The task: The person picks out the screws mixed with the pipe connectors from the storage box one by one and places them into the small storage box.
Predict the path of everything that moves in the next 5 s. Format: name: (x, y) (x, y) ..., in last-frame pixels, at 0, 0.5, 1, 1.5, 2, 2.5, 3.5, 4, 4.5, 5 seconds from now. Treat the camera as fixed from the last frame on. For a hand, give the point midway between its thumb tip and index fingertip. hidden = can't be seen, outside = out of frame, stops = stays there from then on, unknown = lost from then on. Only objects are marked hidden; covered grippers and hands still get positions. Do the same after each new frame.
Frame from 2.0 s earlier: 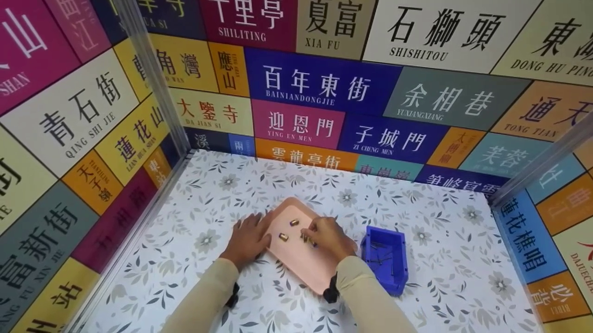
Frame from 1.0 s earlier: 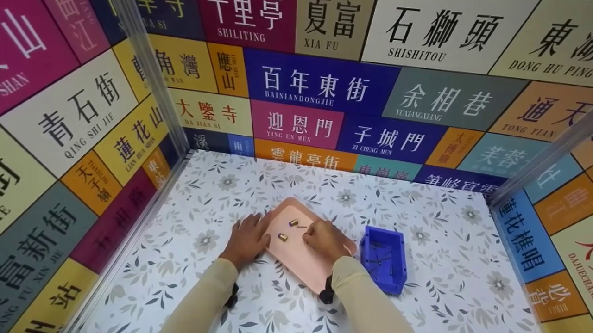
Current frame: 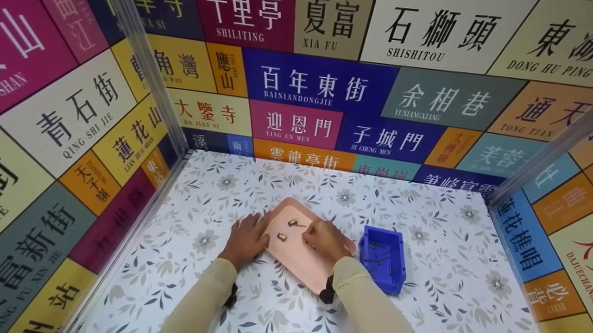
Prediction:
small dark screw: hidden hidden (326, 213) (361, 223) (379, 239) (381, 240) (380, 243) hidden hidden hidden
right hand: (313, 232) (314, 226) (334, 211) (368, 221) (389, 235) (390, 237) (390, 238) (359, 237) (324, 226) (308, 217)

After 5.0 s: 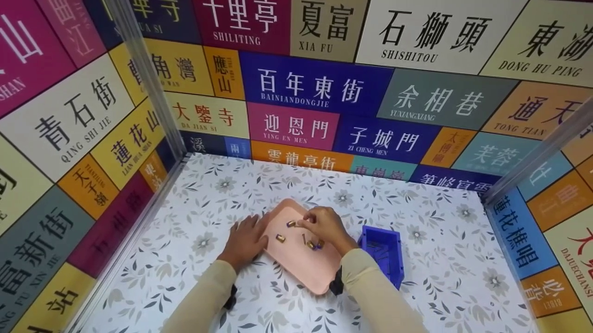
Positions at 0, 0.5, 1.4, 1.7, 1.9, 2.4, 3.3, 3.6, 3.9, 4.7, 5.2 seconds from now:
right hand: (306, 218) (298, 220) (300, 224) (300, 224) (298, 222) (311, 210) (376, 227) (380, 232) (379, 233) (376, 232) (353, 226)

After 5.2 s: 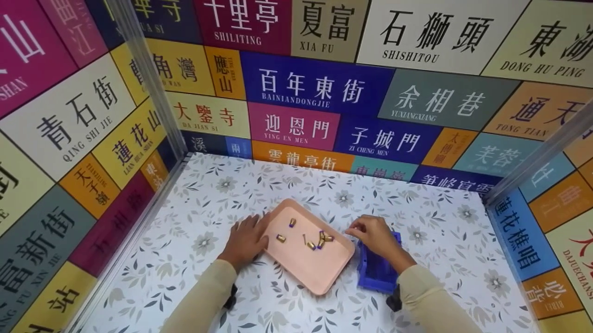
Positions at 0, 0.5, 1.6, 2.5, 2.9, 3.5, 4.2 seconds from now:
small dark screw: (305, 240) (305, 240) hidden hidden hidden hidden (374, 244)
right hand: (353, 226) (323, 217) (307, 230) (309, 230) (309, 230) (321, 218) (377, 233)

